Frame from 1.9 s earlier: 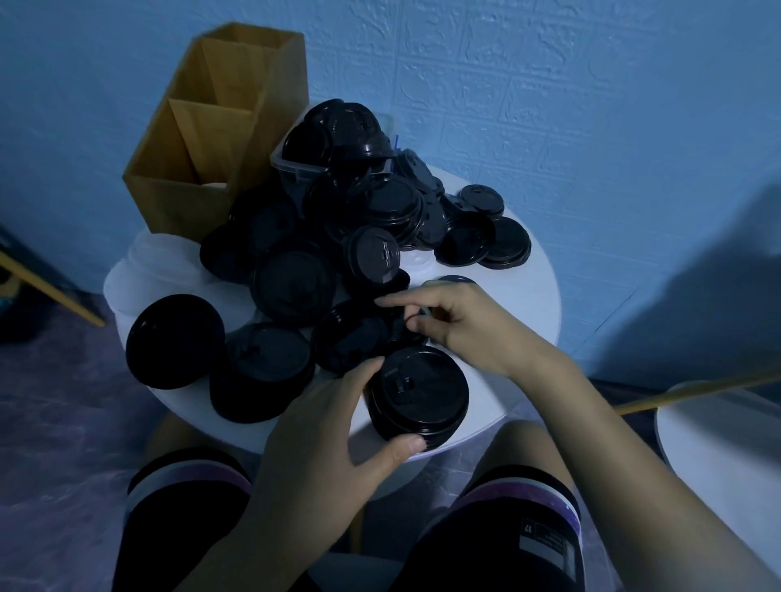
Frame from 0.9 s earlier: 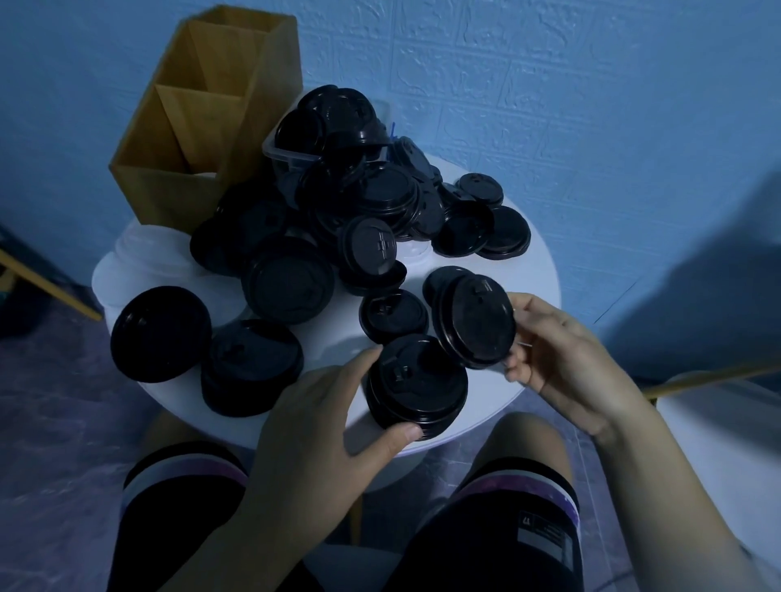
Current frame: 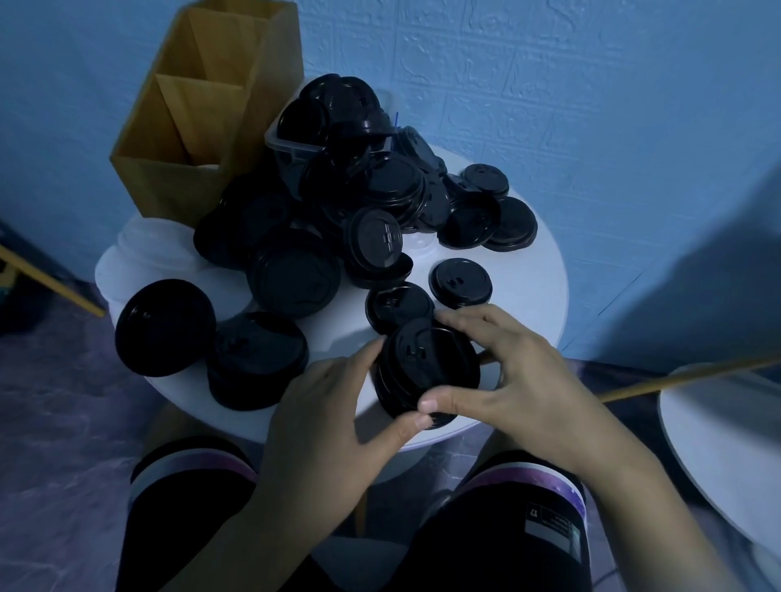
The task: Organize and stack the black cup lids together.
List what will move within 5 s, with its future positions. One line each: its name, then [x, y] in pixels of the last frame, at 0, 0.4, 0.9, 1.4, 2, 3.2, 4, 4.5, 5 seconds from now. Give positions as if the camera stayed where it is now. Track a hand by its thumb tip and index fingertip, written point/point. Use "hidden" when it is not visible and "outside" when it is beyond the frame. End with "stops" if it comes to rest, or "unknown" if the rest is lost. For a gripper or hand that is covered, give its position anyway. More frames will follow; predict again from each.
stack of black cup lids: [419, 383] [418, 375] [416, 374] [416, 373] [419, 373] [374, 382] [383, 374] [391, 369] [394, 372]
black cup lid: [262, 345] [262, 345] [262, 345] [262, 345] [262, 345] [287, 355] [301, 344] [410, 342] [400, 346]
left hand: [430, 424]/[399, 338] [417, 413]/[395, 334] [421, 424]/[398, 337] [423, 418]/[397, 343] [416, 405]/[375, 324] [293, 395]/[282, 360] [323, 396]/[282, 322] [414, 411]/[364, 297] [407, 402]/[383, 325]
right hand: [425, 407]/[429, 308] [431, 402]/[422, 311] [422, 400]/[410, 314] [414, 401]/[407, 311] [410, 402]/[417, 311] [388, 415]/[394, 320] [386, 406]/[403, 308] [404, 383]/[417, 306] [383, 389]/[388, 304]

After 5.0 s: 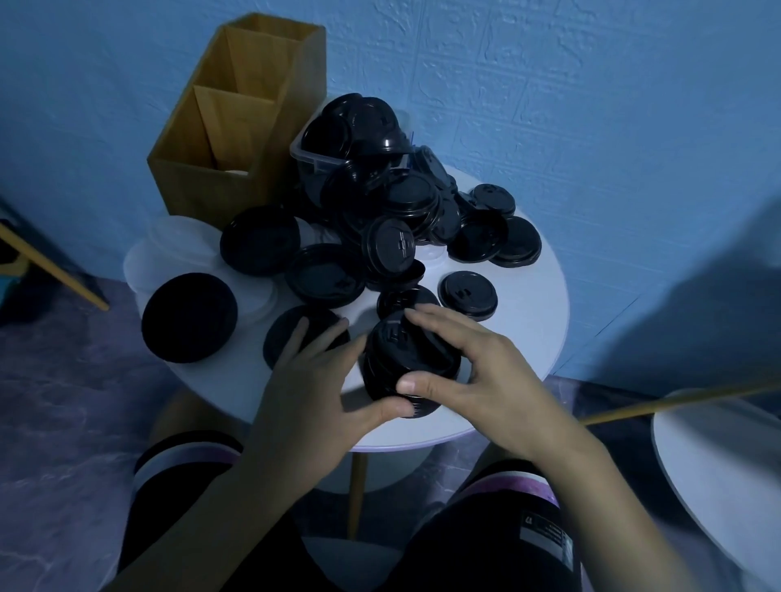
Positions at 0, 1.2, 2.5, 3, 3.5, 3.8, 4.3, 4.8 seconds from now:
black cup lid: [326, 273] [326, 273] [326, 273] [340, 269] [355, 263] [395, 259] [433, 319] [419, 341]
left hand: [419, 400]/[398, 328] [418, 401]/[383, 307] unknown
right hand: [398, 386]/[403, 309] [404, 396]/[397, 313] [407, 397]/[411, 323] [409, 383]/[408, 319] [402, 380]/[406, 311] [399, 334]/[429, 249] [429, 356]/[430, 289] [415, 380]/[408, 315]

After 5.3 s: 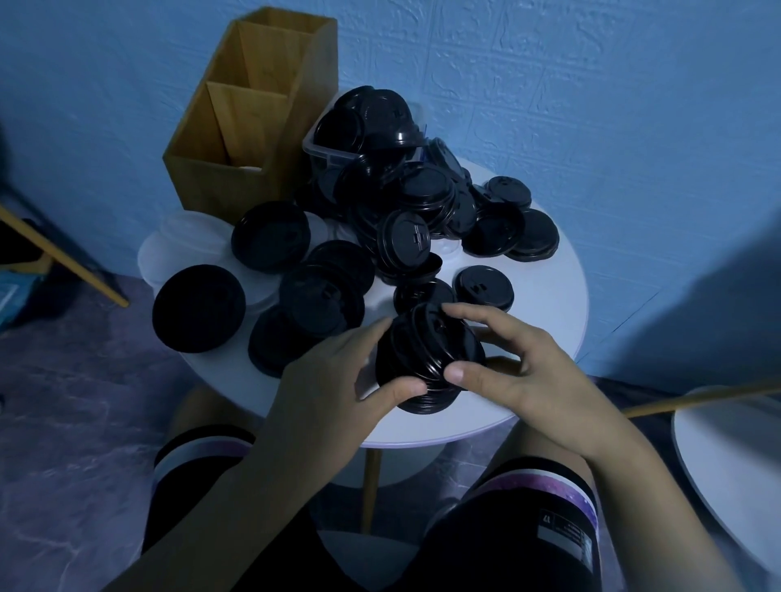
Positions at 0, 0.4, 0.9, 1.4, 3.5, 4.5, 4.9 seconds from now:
stack of black cup lids: [422, 371] [421, 371] [422, 370] [424, 365] [423, 355] [421, 364] [422, 364]
black cup lid: [321, 300] [321, 300] [321, 300] [321, 300] [352, 269] [448, 330] [438, 336]
left hand: [425, 382]/[407, 308] [437, 411]/[420, 321] [440, 419]/[410, 314] [441, 417]/[401, 300] [331, 282]/[336, 269] [451, 384]/[444, 304] [436, 399]/[426, 318]
right hand: [452, 377]/[440, 313] [426, 383]/[424, 315] [420, 388]/[414, 312] [418, 390]/[418, 309] [438, 381]/[444, 299] [432, 368]/[445, 278] [428, 381]/[421, 304]

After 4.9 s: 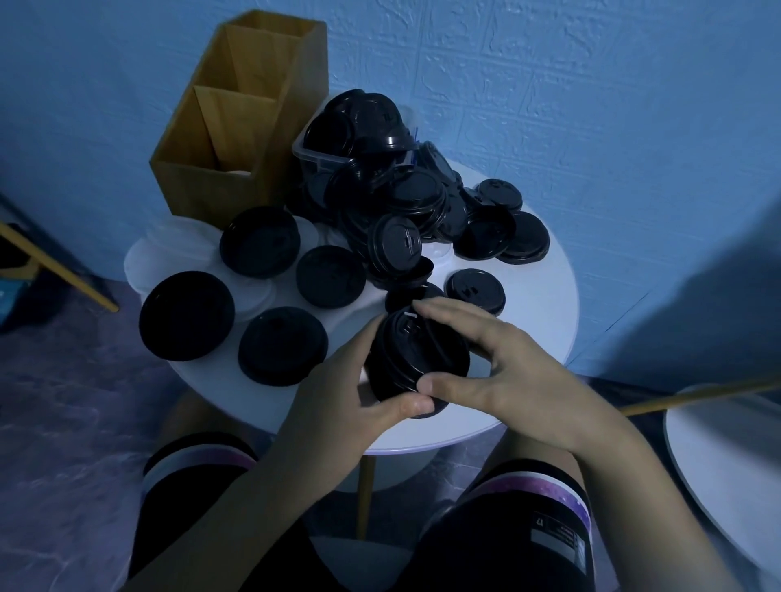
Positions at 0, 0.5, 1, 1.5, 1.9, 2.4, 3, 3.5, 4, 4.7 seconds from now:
stack of black cup lids: [412, 370] [412, 370] [414, 371] [415, 367] [418, 366] [419, 367] [425, 362] [423, 364] [436, 363] [425, 366]
black cup lid: [283, 345] [283, 345] [283, 345] [283, 345] [283, 345] [283, 345] [283, 345] [283, 345] [337, 354] [385, 322]
left hand: [427, 405]/[417, 323] [427, 407]/[411, 325] [422, 407]/[406, 318] [428, 415]/[409, 333] [430, 411]/[406, 303] [429, 415]/[402, 308] [395, 361]/[401, 304] [373, 356]/[373, 323] [354, 374]/[341, 324] [413, 373]/[365, 271]
right hand: [419, 387]/[411, 309] [415, 378]/[399, 313] [425, 383]/[398, 321] [412, 383]/[408, 306] [406, 384]/[411, 311] [405, 390]/[413, 311] [421, 392]/[431, 316] [423, 398]/[435, 322] [438, 397]/[450, 315] [445, 352]/[448, 285]

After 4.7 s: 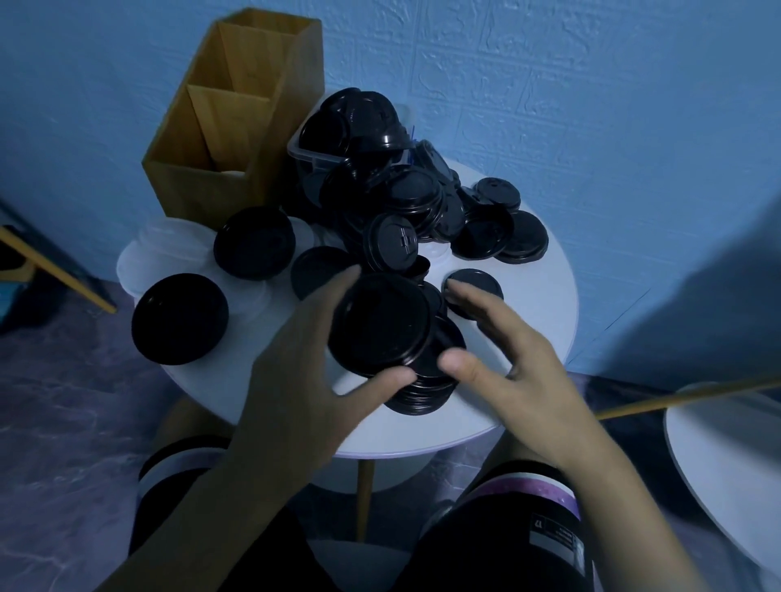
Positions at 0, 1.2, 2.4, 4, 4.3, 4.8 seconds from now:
stack of black cup lids: [421, 369] [415, 367] [358, 345] [360, 343] [361, 343] [381, 345]
black cup lid: [379, 325] [442, 313] [367, 318] [366, 319] [366, 323] hidden
black cup lid: [179, 319] [179, 319] [179, 319] [179, 319] [179, 319] [247, 295]
left hand: [409, 376]/[359, 272] [423, 393]/[404, 303] [370, 378]/[354, 294] [375, 382]/[334, 270] [378, 385]/[344, 281] unknown
right hand: [441, 355]/[444, 286] [436, 332]/[453, 280] [361, 351]/[356, 281] [358, 364]/[352, 288] [352, 361]/[365, 280] [375, 372]/[385, 290]

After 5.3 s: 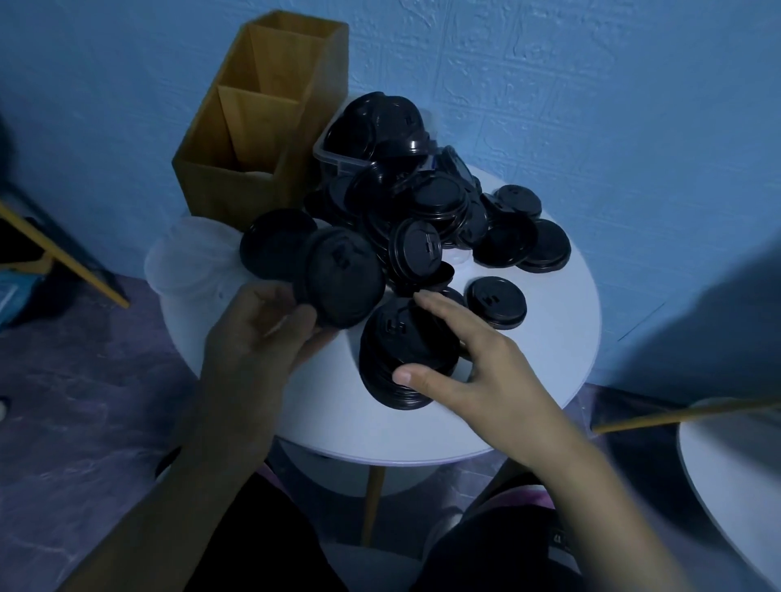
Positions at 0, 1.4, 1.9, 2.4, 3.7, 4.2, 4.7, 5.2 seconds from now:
stack of black cup lids: [408, 352] [397, 337] [396, 335] [395, 330] [399, 322] [401, 325] [396, 320] [389, 320]
black cup lid: [340, 277] [408, 310] [406, 312] [402, 311] hidden hidden hidden hidden
left hand: [331, 307]/[305, 300] [411, 373]/[397, 285] [407, 373]/[400, 290] [416, 389]/[385, 281] [362, 317]/[379, 276] [362, 322]/[377, 279] [367, 329]/[372, 276] [283, 286]/[280, 264]
right hand: [394, 376]/[414, 291] [394, 344]/[399, 261] [396, 356]/[384, 267] [385, 351]/[386, 270] [400, 357]/[416, 277] [401, 363]/[417, 283] [393, 352]/[411, 272] [391, 348]/[403, 275]

